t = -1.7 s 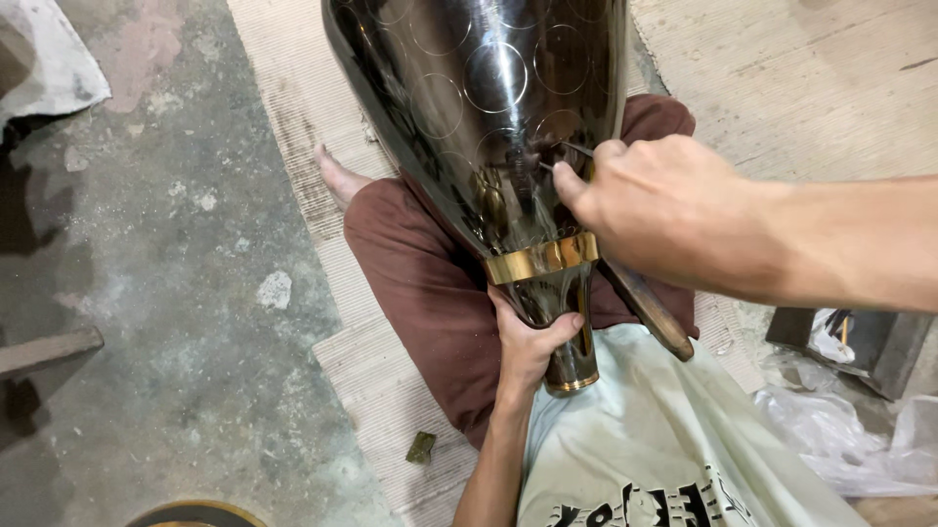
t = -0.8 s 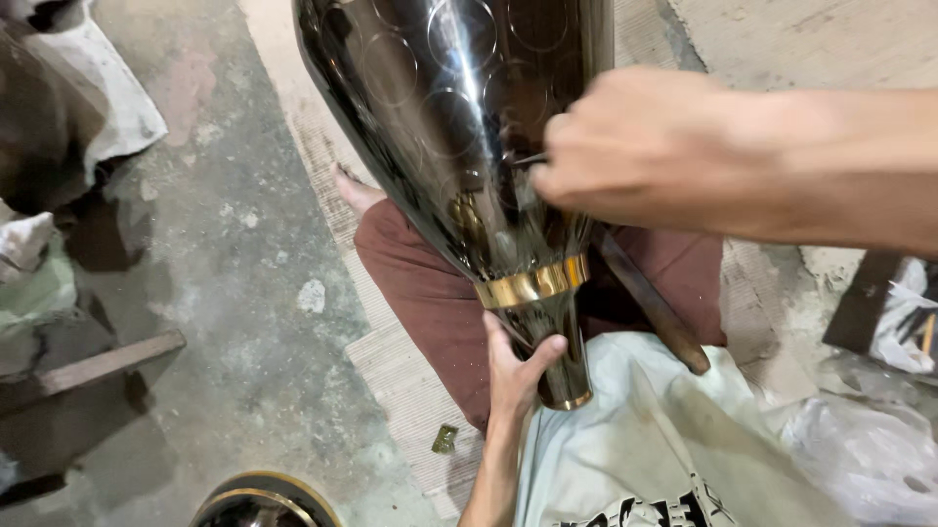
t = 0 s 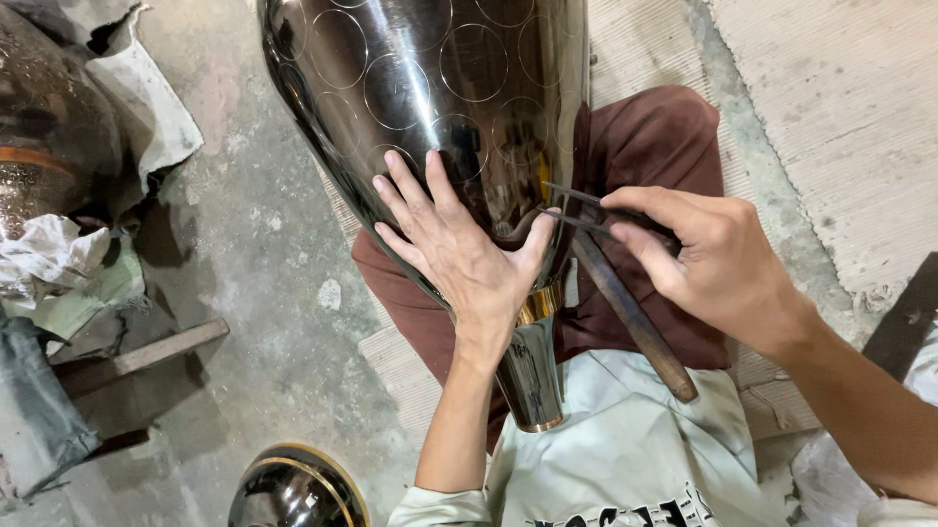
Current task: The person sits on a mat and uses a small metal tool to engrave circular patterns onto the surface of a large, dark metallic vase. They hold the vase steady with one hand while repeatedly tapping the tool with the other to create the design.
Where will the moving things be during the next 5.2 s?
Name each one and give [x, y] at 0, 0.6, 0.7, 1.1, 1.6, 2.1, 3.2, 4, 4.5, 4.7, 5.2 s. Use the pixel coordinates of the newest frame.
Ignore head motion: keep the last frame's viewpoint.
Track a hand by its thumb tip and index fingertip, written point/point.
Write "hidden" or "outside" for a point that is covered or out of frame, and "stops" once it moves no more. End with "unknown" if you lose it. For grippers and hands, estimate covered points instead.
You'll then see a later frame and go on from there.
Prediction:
large dark metallic vase with gold band: [447, 143] [448, 143] [447, 145] [442, 152] [439, 153] [438, 150] [436, 164] [415, 164] [414, 163] [409, 174] [407, 175]
small two-pronged metal divider: [608, 215] [606, 215] [579, 210] [560, 210] [586, 217] [585, 213] hidden [559, 237] [543, 233] [551, 219] [547, 242]
left hand: [550, 214]/[424, 153] [550, 215]/[422, 156] [549, 216]/[422, 157] [543, 212]/[417, 160] [540, 215]/[415, 169] [538, 217]/[413, 168] [429, 178]/[337, 112] [463, 195]/[399, 124] [541, 226]/[538, 208] [470, 171]/[433, 88] [428, 164]/[398, 43]
right hand: [614, 233]/[608, 196] [605, 244]/[598, 201] [601, 237]/[582, 202] [609, 233]/[562, 199] [595, 246]/[583, 201] [591, 246]/[583, 196] [571, 208]/[533, 192] [556, 227]/[599, 256] [533, 240]/[514, 197] [571, 226]/[551, 198] [605, 258]/[528, 246]

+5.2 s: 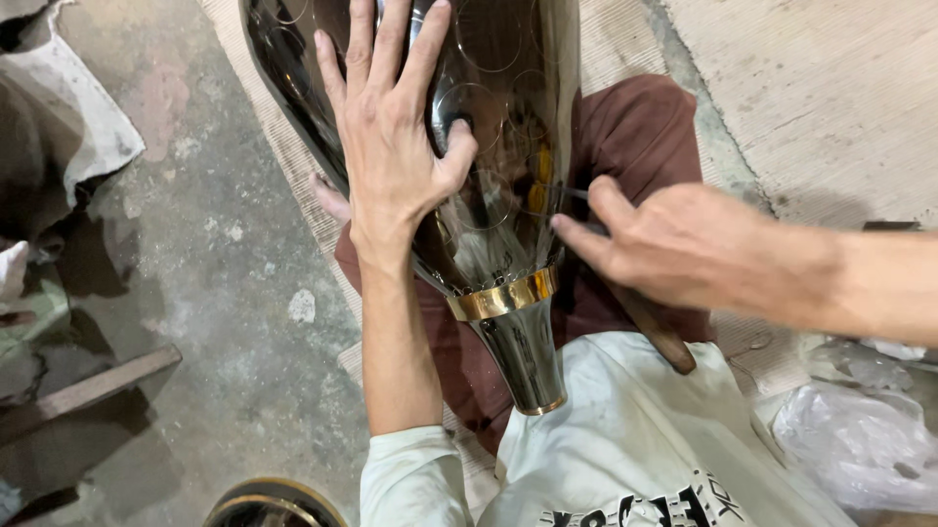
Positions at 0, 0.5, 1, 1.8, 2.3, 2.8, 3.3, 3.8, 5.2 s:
large dark metallic vase with gold band: [440, 139] [447, 121] [441, 107] [442, 111] [467, 93] [468, 88] [468, 91] [468, 94] [471, 124]
small two-pronged metal divider: [576, 205] [586, 114] [593, 40] [610, 25] [641, 181] [630, 167] [626, 165] [585, 158] [586, 178]
left hand: [459, 128]/outside [457, 142]/[437, 22] [359, 113]/[276, 67] [323, 148]/[291, 110] [565, 184]/[459, 95] [561, 169]/[472, 85] [563, 170]/[470, 85] [560, 173]/[467, 90] [512, 240]/[426, 158]
right hand: [638, 213]/[554, 212] [641, 181]/[568, 164] [583, 25]/[577, 26] [618, 36]/[594, 72] [633, 204]/[645, 155] [631, 201]/[628, 147] [626, 201]/[619, 147] [620, 180]/[593, 150] [630, 199]/[598, 185]

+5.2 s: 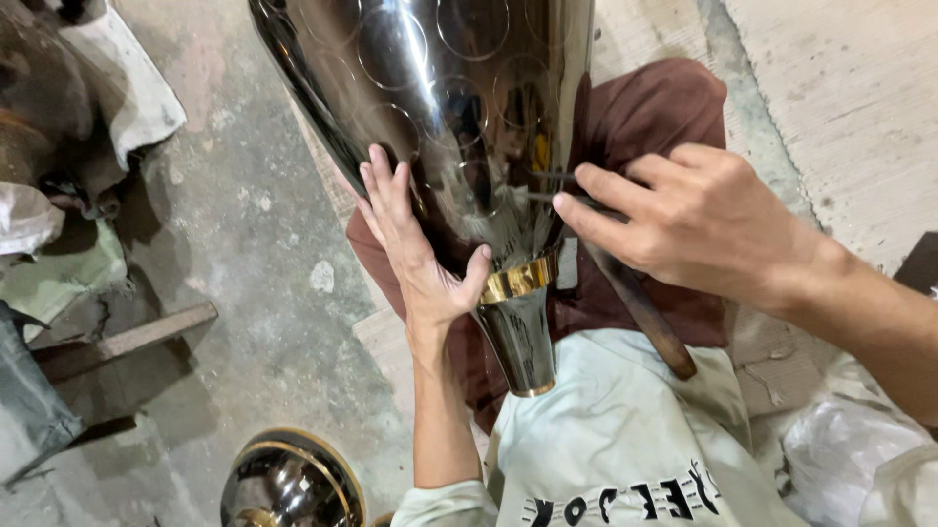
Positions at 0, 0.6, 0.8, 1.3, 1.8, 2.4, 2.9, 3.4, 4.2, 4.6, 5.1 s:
small two-pronged metal divider: [560, 186] [573, 196] [577, 192] [586, 173] [581, 174] [582, 174] [583, 174] [584, 173] [576, 169] [566, 164] [557, 177]
left hand: [489, 242]/[398, 159] [495, 243]/[403, 171] [514, 229]/[409, 157] [545, 179]/[440, 97] [542, 175]/[435, 101] [543, 173]/[430, 100] [545, 173]/[430, 99] [545, 173]/[431, 99] [548, 177]/[433, 98] [502, 178]/[408, 103] [381, 51]/outside
right hand: [604, 210]/[572, 193] [613, 220]/[586, 209] [616, 214]/[576, 199] [616, 184]/[588, 149] [588, 199]/[593, 162] [579, 212]/[587, 160] [583, 210]/[586, 160] [584, 212]/[590, 160] [586, 207]/[589, 154] [600, 173]/[576, 156] [590, 158]/[576, 141]

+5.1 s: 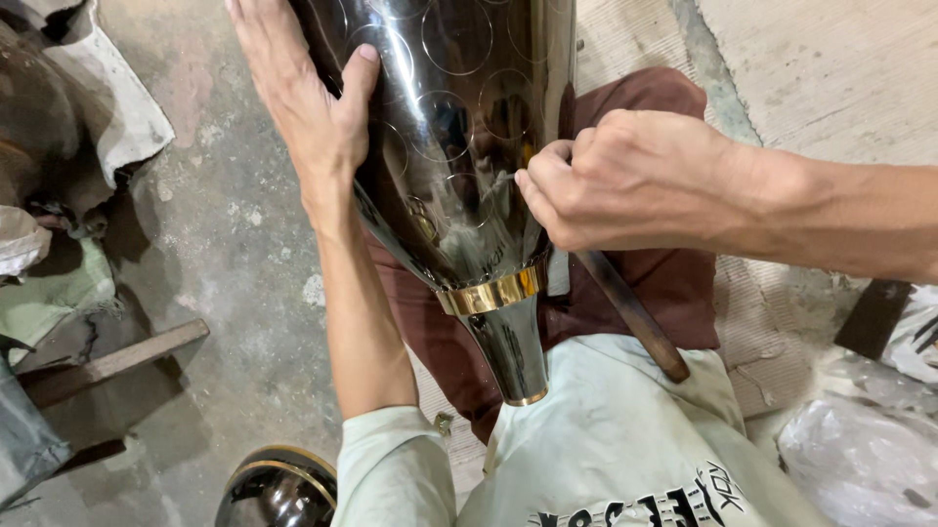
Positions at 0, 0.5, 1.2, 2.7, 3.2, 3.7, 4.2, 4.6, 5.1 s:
large dark metallic vase with gold band: [440, 132] [427, 134] [412, 133] [419, 133] [417, 107] [418, 96] [425, 108] [407, 110] [407, 111]
small two-pronged metal divider: [546, 187] [539, 199] [587, 208] [533, 191] [629, 69] outside outside [624, 172] [575, 183]
left hand: [368, 67]/outside [369, 69]/outside [534, 191]/[533, 183] [408, 39]/outside [327, 88]/[241, 33] [286, 82]/[227, 30] [291, 132]/[337, 109] [467, 193]/[347, 127] [517, 183]/[406, 116]
right hand: [578, 168]/[563, 151] [562, 214]/[581, 210] [546, 190]/[557, 177] [598, 188]/[573, 178] [608, 66]/[594, 59] outside outside [614, 198]/[629, 140] [574, 212]/[571, 163]

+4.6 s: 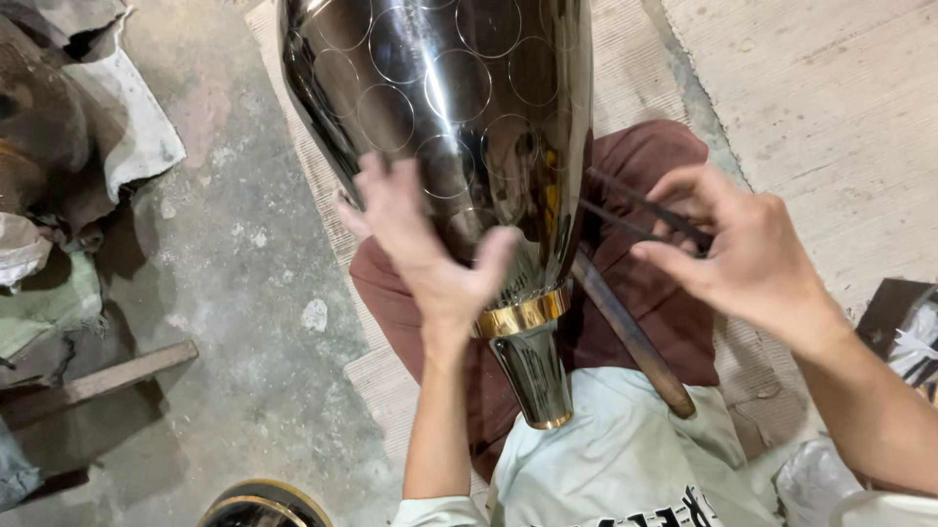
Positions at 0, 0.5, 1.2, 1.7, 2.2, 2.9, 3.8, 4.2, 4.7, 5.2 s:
small two-pronged metal divider: [652, 217] [611, 225] [589, 215] [533, 214] [558, 216] [593, 218] hidden hidden [545, 198] [545, 225]
left hand: [504, 229]/[396, 161] [547, 222]/[455, 155] [549, 220]/[450, 154] [538, 218]/[445, 165] [536, 220]/[446, 167] [544, 221]/[447, 170] [538, 232]/[448, 178] [446, 195]/[372, 125] [414, 135]/[327, 58] [426, 143]/[335, 70]
right hand: [642, 240]/[656, 188] [609, 252]/[608, 206] [597, 237]/[590, 202] [587, 229]/[567, 210] [586, 234]/[587, 228] [594, 243]/[591, 202] [579, 228]/[576, 208] [558, 232]/[591, 213] [598, 206]/[545, 187] [564, 234]/[601, 261]

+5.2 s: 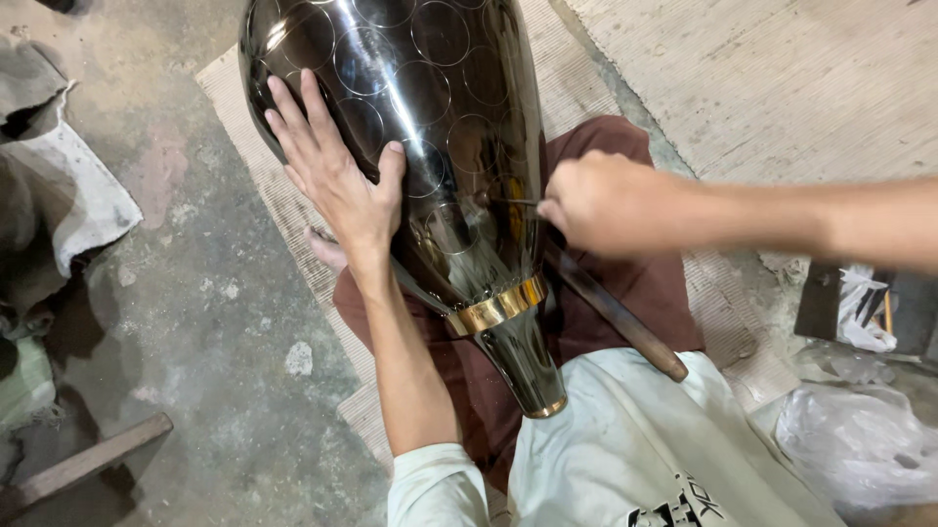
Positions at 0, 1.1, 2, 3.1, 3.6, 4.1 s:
small two-pronged metal divider: [525, 202] [503, 189] hidden [544, 7] [628, 153] [541, 192]
left hand: [400, 144]/[305, 84] [451, 127]/[407, 30] [452, 136]/[391, 53] [301, 176]/[300, 146] [410, 213]/[315, 191] [508, 206]/[385, 167]
right hand: [544, 206]/[582, 227] [524, 196]/[508, 186] [599, 167]/[534, 147] [537, 1]/[520, 11] [615, 171]/[618, 125] [561, 215]/[547, 181]

